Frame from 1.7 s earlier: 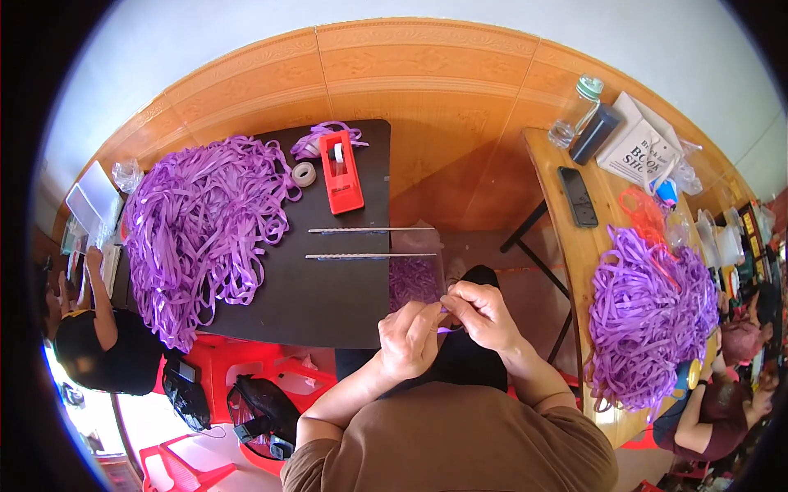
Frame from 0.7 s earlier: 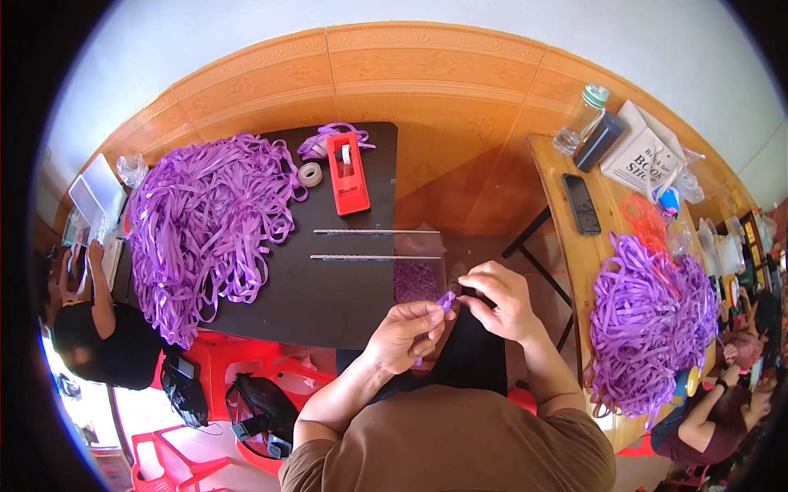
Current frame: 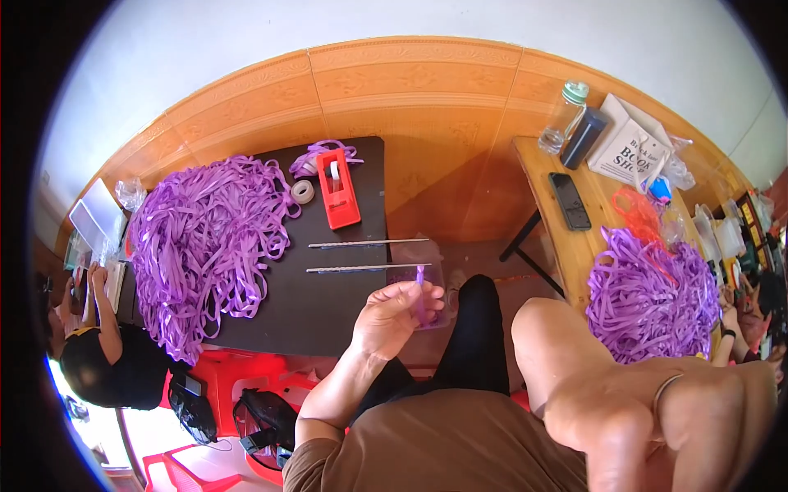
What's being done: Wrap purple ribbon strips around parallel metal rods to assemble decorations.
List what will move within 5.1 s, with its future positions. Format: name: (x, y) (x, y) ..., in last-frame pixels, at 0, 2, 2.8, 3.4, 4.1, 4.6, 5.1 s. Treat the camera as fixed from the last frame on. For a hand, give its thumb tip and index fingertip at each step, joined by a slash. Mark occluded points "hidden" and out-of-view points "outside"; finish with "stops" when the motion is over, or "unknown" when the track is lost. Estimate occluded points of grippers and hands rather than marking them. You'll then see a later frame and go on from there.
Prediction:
purple ribbon strip: (421, 293) (429, 245) (412, 278) (411, 287) (411, 297) (416, 306) (412, 296)
left hand: (411, 289)/(427, 286) (436, 270)/(441, 265) (422, 309)/(429, 308) (419, 336)/(425, 333) (418, 348)/(414, 347) (422, 324)/(418, 317) (420, 329)/(427, 329)

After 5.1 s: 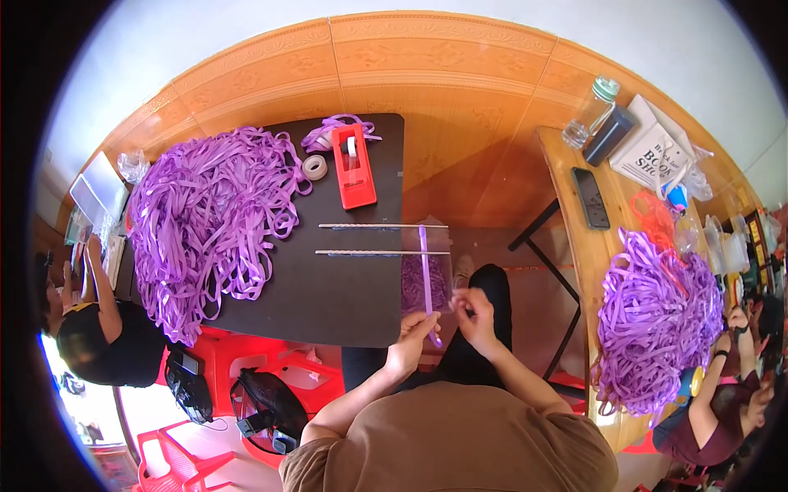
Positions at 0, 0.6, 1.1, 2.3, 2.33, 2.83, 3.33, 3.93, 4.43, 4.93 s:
purple ribbon strip: (427, 283) (425, 279) (425, 272) (423, 227) (425, 224) (423, 244) (428, 263) stops
left hand: (433, 317)/(440, 318) (426, 318)/(432, 322) (425, 322)/(431, 329) (434, 301)/(430, 283) (435, 296)/(426, 276) (429, 251)/(435, 246) (432, 282)/(441, 279) (432, 284)/(441, 278) (434, 305)/(440, 300) (427, 315)/(438, 317)
right hand: (453, 308)/(451, 299) (430, 292)/(426, 284) (432, 303)/(426, 294) (425, 222)/(422, 226) (425, 226)/(422, 229) (433, 277)/(430, 283) (454, 300)/(451, 293) (439, 323)/(437, 316) (436, 333)/(433, 320) (446, 297)/(437, 286)

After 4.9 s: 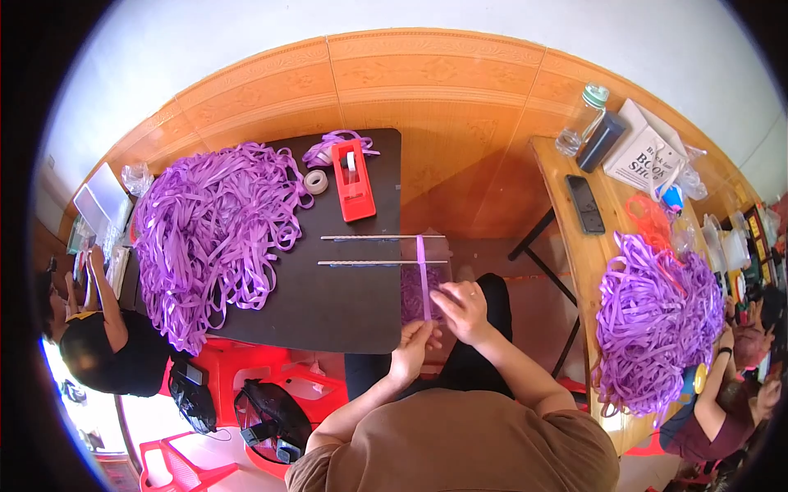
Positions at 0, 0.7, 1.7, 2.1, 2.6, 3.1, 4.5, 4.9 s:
purple ribbon strip: (424, 278) (424, 279) (426, 240) (422, 252) (422, 251) (422, 253) stops
left hand: (426, 324)/(437, 326) (425, 334)/(434, 340) (431, 268)/(425, 253) (423, 255)/(426, 246) (420, 261)/(425, 251) (427, 273)/(430, 263) (379, 259)/(431, 264) (382, 258)/(435, 260)
right hand: (444, 306)/(435, 296) (431, 307)/(424, 300) (420, 227)/(425, 231) (425, 255)/(420, 256) (430, 271)/(423, 266) (426, 273)/(421, 277) (354, 181)/(361, 191) (350, 175)/(351, 179)

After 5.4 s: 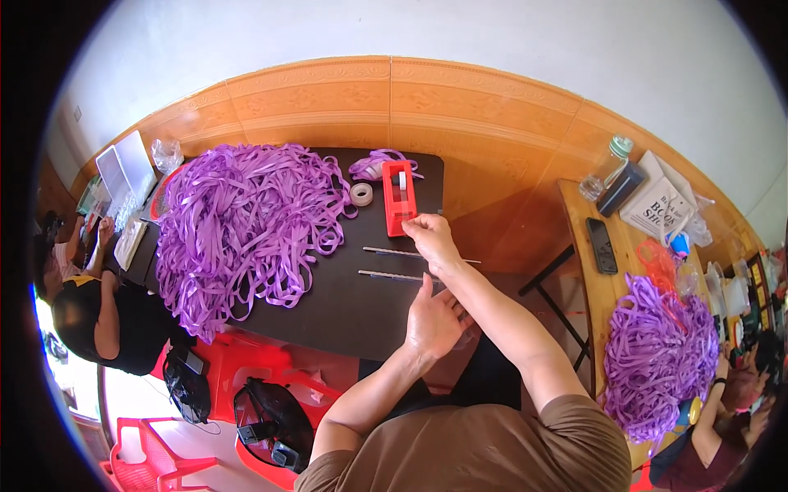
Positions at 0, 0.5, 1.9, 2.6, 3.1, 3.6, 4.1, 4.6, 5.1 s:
piece of clear tape: (405, 221) (430, 230) (454, 272) hidden hidden hidden hidden hidden hidden
right hand: (404, 227)/(406, 233) (434, 236)/(440, 241) (460, 273)/(468, 276) (476, 266)/(473, 278) (469, 279)/(466, 282) (475, 272)/(461, 277) (455, 277)/(450, 278) (448, 273)/(441, 272) (465, 269)/(458, 258)

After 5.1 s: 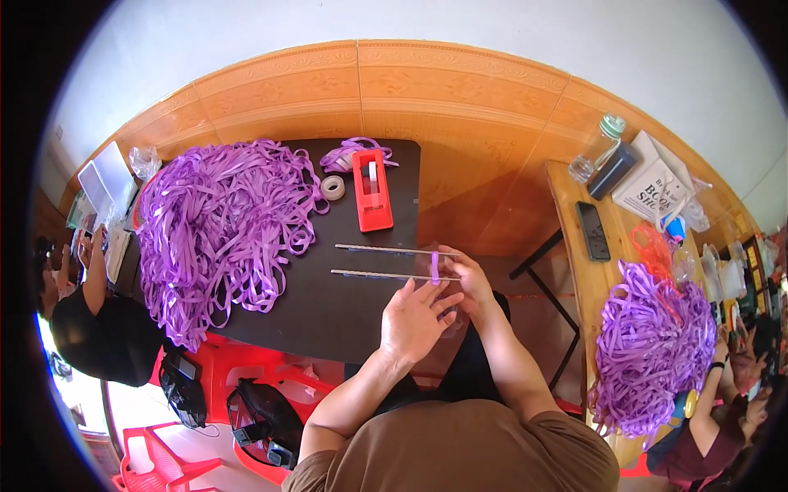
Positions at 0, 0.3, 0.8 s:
right hand: (446, 261)/(440, 249) (462, 260)/(468, 245) (447, 259)/(443, 250)

